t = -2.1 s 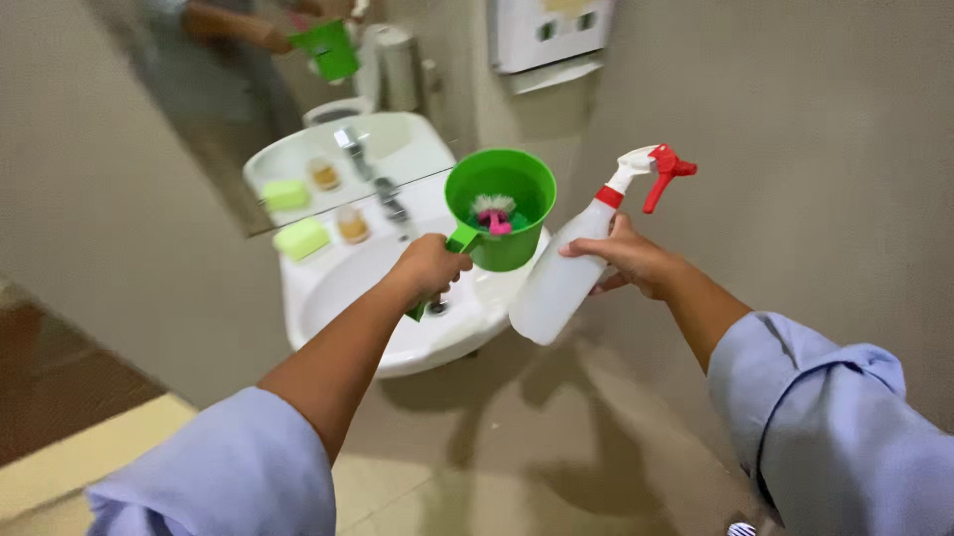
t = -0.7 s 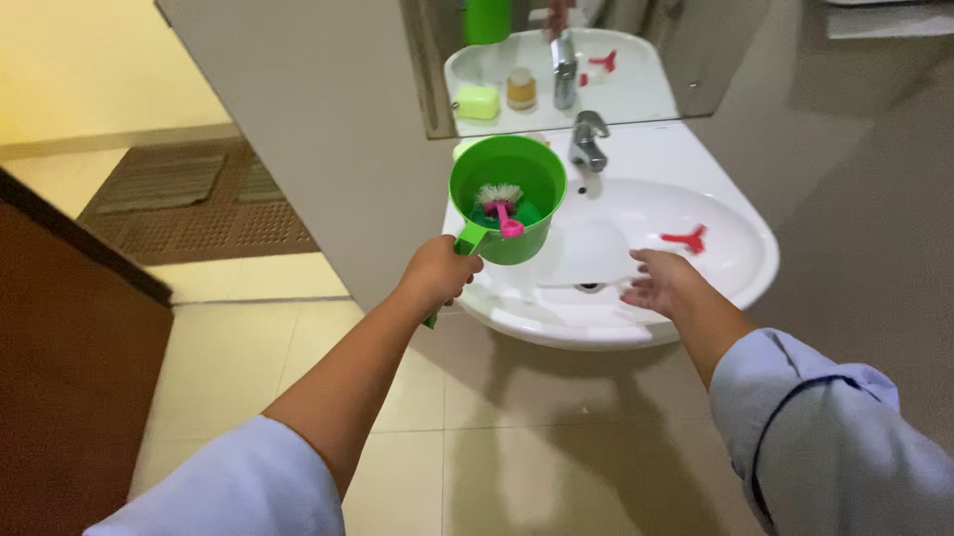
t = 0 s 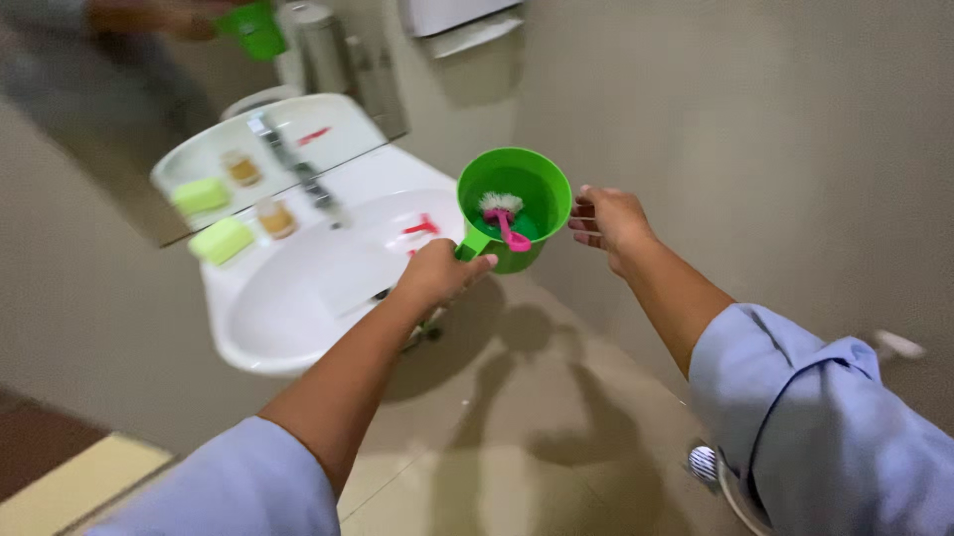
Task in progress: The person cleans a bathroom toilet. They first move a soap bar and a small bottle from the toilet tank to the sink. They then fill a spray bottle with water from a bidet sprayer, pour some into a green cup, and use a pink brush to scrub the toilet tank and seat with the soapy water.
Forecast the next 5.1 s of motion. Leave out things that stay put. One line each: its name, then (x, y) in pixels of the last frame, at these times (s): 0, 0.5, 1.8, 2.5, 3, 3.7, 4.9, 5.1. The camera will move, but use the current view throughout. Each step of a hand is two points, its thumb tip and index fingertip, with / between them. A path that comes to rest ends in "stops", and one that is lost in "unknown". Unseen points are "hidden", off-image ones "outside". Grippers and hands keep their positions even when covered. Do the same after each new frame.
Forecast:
green plastic cup with handle: (511, 211) (781, 288) outside outside outside outside outside outside
pink scrub brush: (505, 223) (768, 298) outside outside outside outside outside outside
left hand: (493, 261)/(460, 283) (741, 319)/(688, 330) outside outside outside outside outside/(940, 378) outside/(911, 373)
right hand: (586, 190)/(575, 201) (855, 252)/(873, 260) outside outside outside outside outside outside

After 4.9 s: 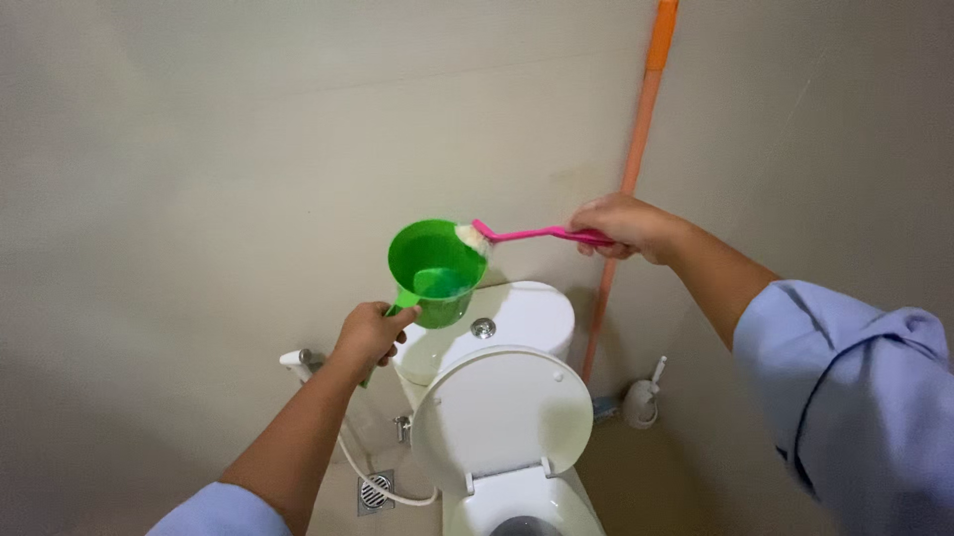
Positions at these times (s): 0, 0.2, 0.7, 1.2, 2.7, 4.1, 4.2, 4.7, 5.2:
green plastic cup with handle: (435, 274) (424, 283) (431, 294) (434, 296) (455, 296) (437, 297) (438, 295) (439, 294) (434, 287)
pink scrub brush: (537, 234) (555, 236) (566, 305) (554, 325) (552, 314) (581, 295) (564, 297) (615, 295) (577, 327)
left hand: (419, 309)/(405, 332) (410, 317)/(397, 339) (415, 332)/(403, 357) (418, 334)/(406, 357) (435, 332)/(420, 356) (423, 335)/(420, 358) (424, 336)/(421, 357) (424, 333)/(420, 355) (419, 327)/(415, 348)
right hand: (571, 225)/(574, 242) (591, 233)/(593, 248) (574, 309)/(578, 310) (568, 323)/(569, 322) (568, 321)/(567, 322) (589, 299)/(589, 297) (573, 303)/(571, 300) (621, 299)/(627, 297) (593, 343)/(591, 333)

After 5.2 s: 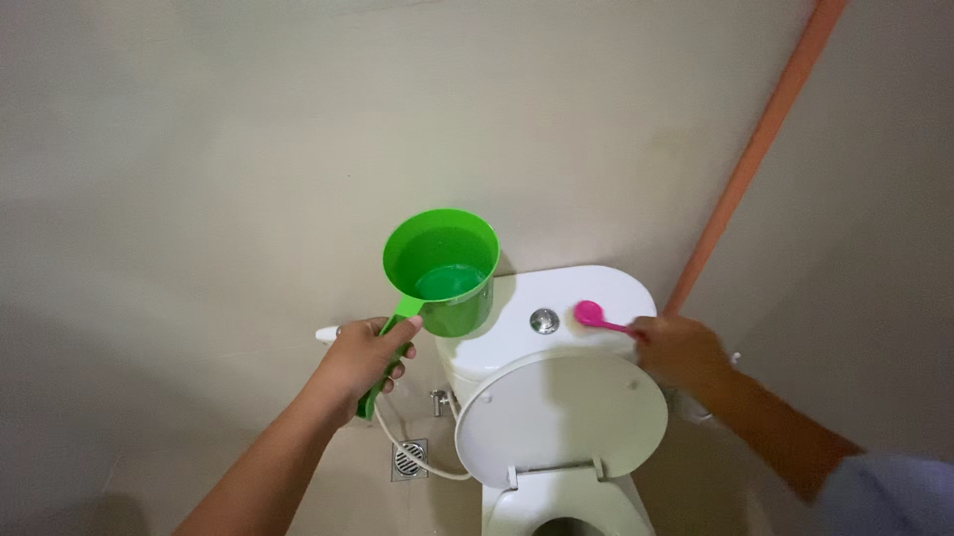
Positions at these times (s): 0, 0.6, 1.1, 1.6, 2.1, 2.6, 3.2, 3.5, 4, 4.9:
green plastic cup with handle: (441, 274) (439, 274) (443, 276) (405, 268) (400, 259) (407, 263) (406, 262) (409, 261) (398, 254) (416, 256)
pink scrub brush: (620, 328) (552, 306) (567, 275) (553, 306) (511, 321) (498, 307) (528, 302) (490, 324) (547, 303) (504, 291)
left hand: (419, 322)/(414, 346) (416, 323)/(412, 349) (417, 326)/(410, 356) (395, 329)/(390, 344) (388, 318)/(381, 335) (398, 321)/(383, 338) (395, 323)/(384, 343) (398, 318)/(388, 337) (391, 309)/(384, 326) (402, 311)/(392, 329)
right hand: (638, 350)/(636, 337) (568, 319)/(564, 315) (580, 286)/(579, 286) (566, 307)/(569, 310) (525, 327)/(518, 322) (509, 309)/(507, 313) (539, 301)/(537, 302) (500, 327)/(494, 327) (557, 302)/(553, 300) (518, 296)/(524, 298)

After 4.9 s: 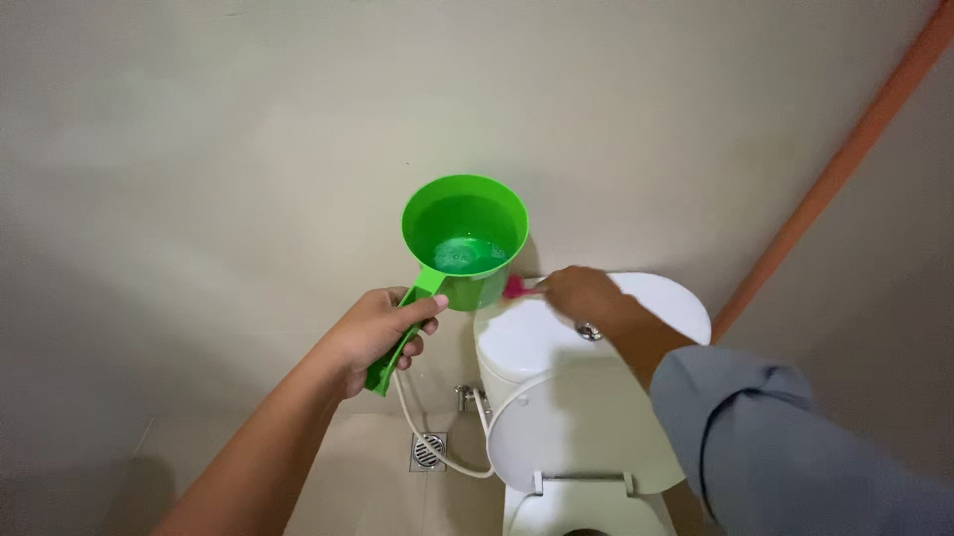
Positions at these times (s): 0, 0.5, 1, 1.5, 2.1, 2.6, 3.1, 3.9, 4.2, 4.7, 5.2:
green plastic cup with handle: (464, 244) (467, 246) (470, 247) (471, 247) (477, 247) (489, 248) (498, 250) (502, 255) (509, 258) (516, 261) (506, 261)
pink scrub brush: (537, 290) (599, 319) (568, 337) (535, 324) (577, 315) (647, 344) (606, 306) (628, 326) (726, 320) (687, 365) (646, 335)
left hand: (445, 300)/(431, 317) (449, 298)/(437, 315) (452, 297)/(441, 315) (453, 299)/(438, 317) (457, 301)/(443, 319) (468, 299)/(455, 316) (480, 300)/(466, 315) (481, 306)/(467, 323) (488, 308)/(472, 326) (493, 311)/(477, 329) (484, 313)/(468, 333)
right hand: (551, 297)/(557, 300) (620, 316)/(604, 314) (588, 341)/(571, 334) (556, 333)/(541, 323) (592, 325)/(580, 318) (689, 348)/(662, 337) (630, 317)/(611, 307) (642, 338)/(630, 328) (733, 327)/(722, 325) (709, 375)/(692, 362) (664, 349)/(652, 339)

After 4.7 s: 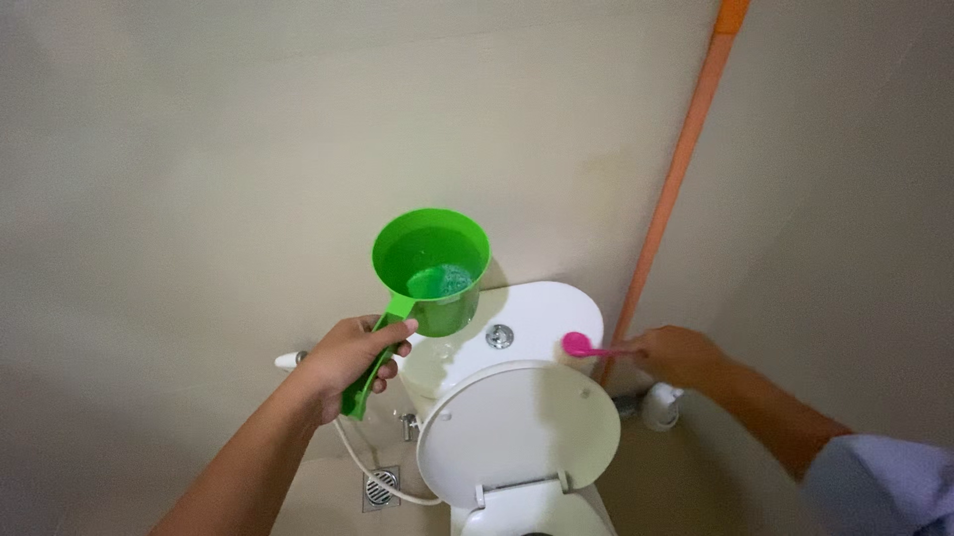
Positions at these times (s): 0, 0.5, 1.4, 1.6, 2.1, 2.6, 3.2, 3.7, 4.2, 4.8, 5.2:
green plastic cup with handle: (431, 274) (422, 275) (402, 274) (398, 273) (374, 280) (367, 291) (400, 308) (448, 341) (487, 334) (498, 373) (490, 391)
pink scrub brush: (611, 351) (572, 330) (509, 300) (500, 334) (468, 322) (504, 334) (547, 400) (577, 488) outside outside outside
white toilet lid: (519, 430) (519, 430) (519, 430) (519, 430) (519, 430) (519, 430) (549, 465) outside outside stops
left hand: (414, 323)/(403, 343) (406, 327)/(394, 348) (389, 323)/(380, 341) (385, 323)/(377, 340) (364, 333)/(355, 352) (356, 344)/(348, 364) (389, 358)/(380, 376) (436, 395)/(427, 411) (477, 386)/(469, 401) (488, 434)/(481, 448) (481, 456)/(474, 467)
right hand: (630, 357)/(616, 349) (588, 339)/(579, 332) (524, 302)/(510, 301) (519, 333)/(507, 333) (485, 323)/(473, 323) (518, 335)/(507, 330) (570, 394)/(559, 388) (603, 503)/(607, 493) outside outside outside

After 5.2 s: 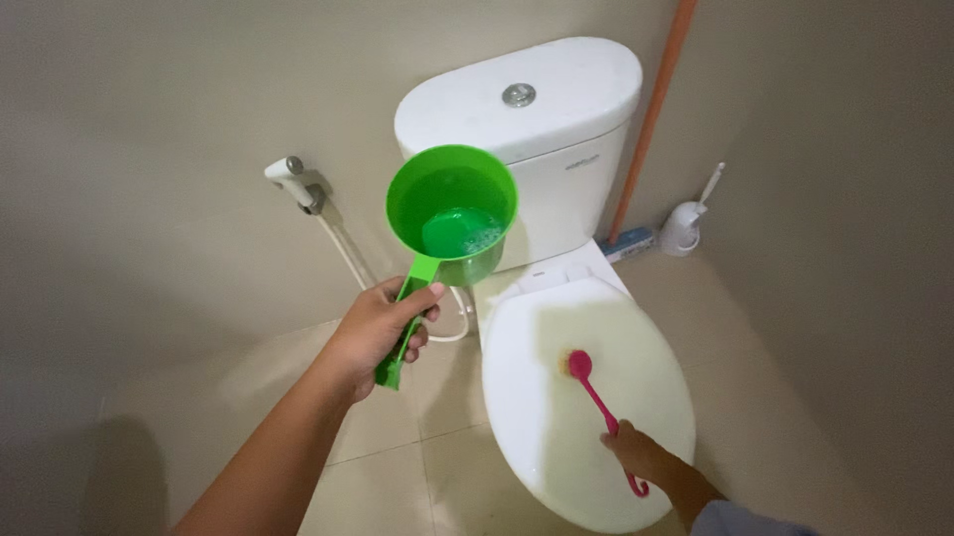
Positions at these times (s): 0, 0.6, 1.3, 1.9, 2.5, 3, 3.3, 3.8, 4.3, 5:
green plastic cup with handle: (452, 217) (504, 293) (487, 288) (445, 288) (403, 253) (362, 263) (353, 279) (366, 288) (353, 282) (366, 277)
pink scrub brush: (604, 411) (556, 315) (511, 310) (477, 299) (473, 237) (468, 258) (455, 193) (446, 235) (475, 242) (495, 265)
left hand: (441, 288)/(436, 300) (493, 364)/(483, 371) (469, 364)/(463, 356) (428, 352)/(422, 354) (393, 308)/(388, 314) (349, 323)/(343, 327) (340, 339)/(337, 343) (351, 349)/(343, 352) (341, 348)/(332, 348) (351, 340)/(344, 336)
right hand: (600, 433)/(612, 439) (593, 331)/(594, 315) (530, 315)/(532, 305) (499, 306)/(504, 301) (494, 268)/(500, 258) (484, 288)/(476, 255) (475, 252)/(471, 209) (485, 287)/(474, 247) (516, 298)/(501, 251) (521, 308)/(520, 276)

